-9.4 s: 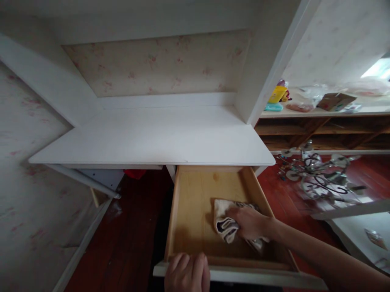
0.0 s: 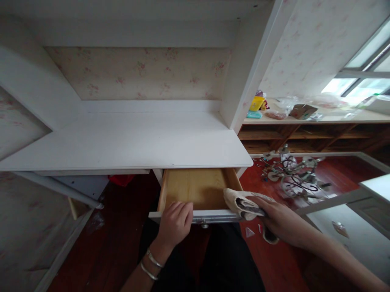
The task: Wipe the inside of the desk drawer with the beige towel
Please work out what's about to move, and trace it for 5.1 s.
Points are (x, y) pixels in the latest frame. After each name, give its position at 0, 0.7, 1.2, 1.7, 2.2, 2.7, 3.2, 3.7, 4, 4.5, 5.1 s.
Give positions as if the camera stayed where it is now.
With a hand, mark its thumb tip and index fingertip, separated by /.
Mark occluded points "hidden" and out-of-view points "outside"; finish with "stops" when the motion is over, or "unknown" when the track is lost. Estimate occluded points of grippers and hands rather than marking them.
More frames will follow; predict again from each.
beige patterned towel: (247, 207) (175, 209) (269, 194) (246, 212) (221, 184) (220, 183) (221, 176) (171, 181) (192, 180) (229, 177) (180, 181)
wooden drawer with white front: (201, 195) (205, 192) (204, 191) (199, 177) (195, 172) stops
left hand: (190, 210)/(193, 210) (179, 229)/(183, 226) (180, 217)/(184, 214) (182, 181)/(185, 177) (161, 157)/(164, 155) (152, 153)/(150, 149) stops
right hand: (262, 213)/(246, 202) (177, 211)/(173, 205) (280, 195)/(277, 185) (251, 213)/(248, 204) (220, 183)/(222, 179) (214, 174)/(216, 175) (214, 173)/(216, 166) (168, 179)/(170, 174) unknown

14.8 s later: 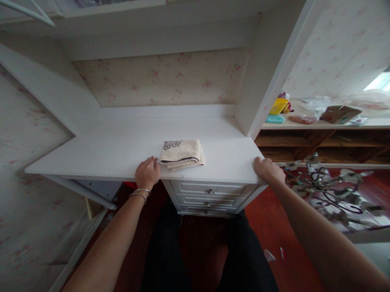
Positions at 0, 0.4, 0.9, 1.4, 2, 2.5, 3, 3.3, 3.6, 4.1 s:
right hand: (258, 158)/(263, 164) (258, 159)/(264, 164) (259, 158)/(264, 164) (258, 158)/(264, 165) (258, 158)/(263, 164) (258, 158)/(263, 165) (258, 159)/(263, 164) (258, 159)/(264, 165) (258, 159)/(263, 165) (260, 203)/(257, 201)

